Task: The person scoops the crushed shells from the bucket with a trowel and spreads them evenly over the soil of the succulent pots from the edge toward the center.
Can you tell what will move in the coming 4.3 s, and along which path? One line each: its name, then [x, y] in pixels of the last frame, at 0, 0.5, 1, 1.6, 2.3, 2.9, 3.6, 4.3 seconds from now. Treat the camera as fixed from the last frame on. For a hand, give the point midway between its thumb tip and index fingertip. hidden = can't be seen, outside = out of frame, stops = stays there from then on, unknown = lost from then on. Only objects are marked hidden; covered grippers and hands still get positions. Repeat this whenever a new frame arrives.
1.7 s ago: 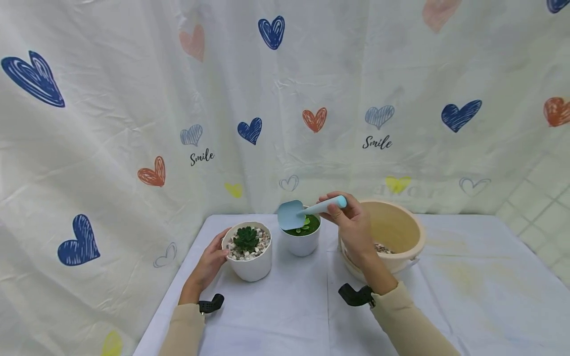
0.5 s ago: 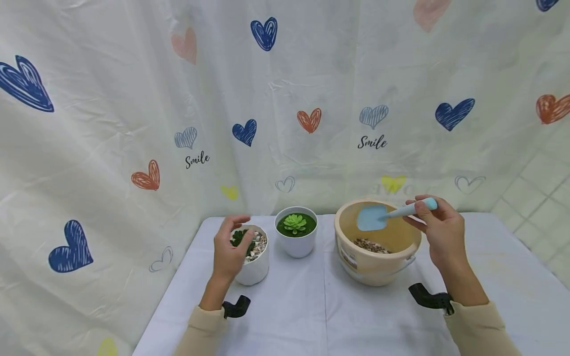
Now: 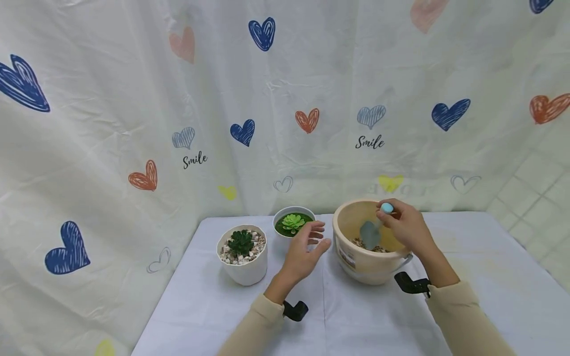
light blue trowel: [376, 225] [374, 227] [368, 231] [368, 234] [369, 231] [375, 224] [382, 220] [382, 218]
left hand: [335, 232] [350, 228] [349, 228] [349, 228] [349, 228] [349, 229] [349, 228] [338, 237]
right hand: [385, 209] [379, 214] [376, 218] [377, 223] [383, 213] [400, 204] [416, 203] [421, 202]

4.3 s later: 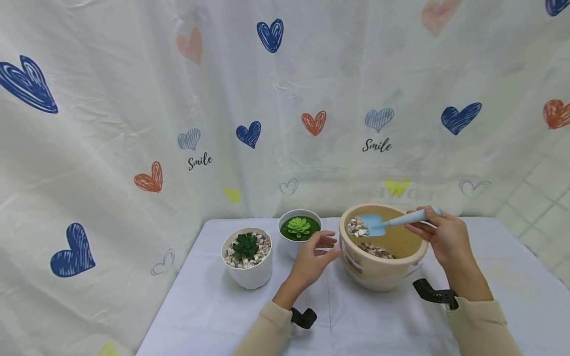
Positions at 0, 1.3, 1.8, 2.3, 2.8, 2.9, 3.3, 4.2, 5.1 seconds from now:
light blue trowel: [391, 222] [372, 211] [360, 211] [351, 211] [349, 209] [349, 209] [345, 210] stops
left hand: [345, 241] [304, 227] [303, 229] [300, 231] [298, 234] stops
right hand: [431, 207] [411, 196] [395, 195] [385, 194] [378, 192] [376, 192] [373, 192] stops

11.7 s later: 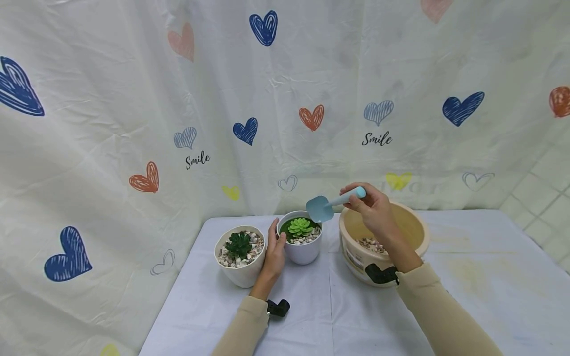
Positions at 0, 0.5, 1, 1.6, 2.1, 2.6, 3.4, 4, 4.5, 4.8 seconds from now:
light blue trowel: [334, 203] [332, 206] [347, 195] [406, 213] [391, 223] [385, 227] [374, 232] [382, 226] [392, 220] [395, 218]
left hand: [288, 225] [295, 229] [287, 226] [302, 223] [351, 230] stops
right hand: [356, 192] [353, 194] [377, 185] [432, 198] [400, 207] [389, 211] [385, 213] [404, 202] [425, 201] [432, 200]

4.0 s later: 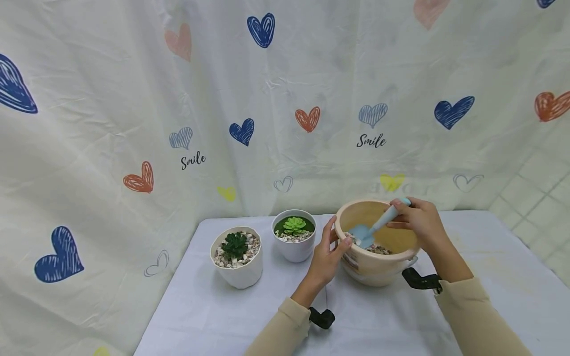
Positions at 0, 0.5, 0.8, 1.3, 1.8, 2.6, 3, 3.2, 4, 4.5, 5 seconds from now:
light blue trowel: [378, 225] [387, 220] [390, 218] [392, 216] [387, 206] [356, 203] [349, 206] [346, 206] [341, 206] stops
left hand: [350, 227] [350, 227] [350, 227] [350, 227] [348, 234] [302, 226] [296, 228] stops
right hand: [399, 202] [419, 201] [425, 200] [431, 201] [427, 191] [390, 187] [382, 188] [377, 188] [369, 188] [366, 188] [364, 190]

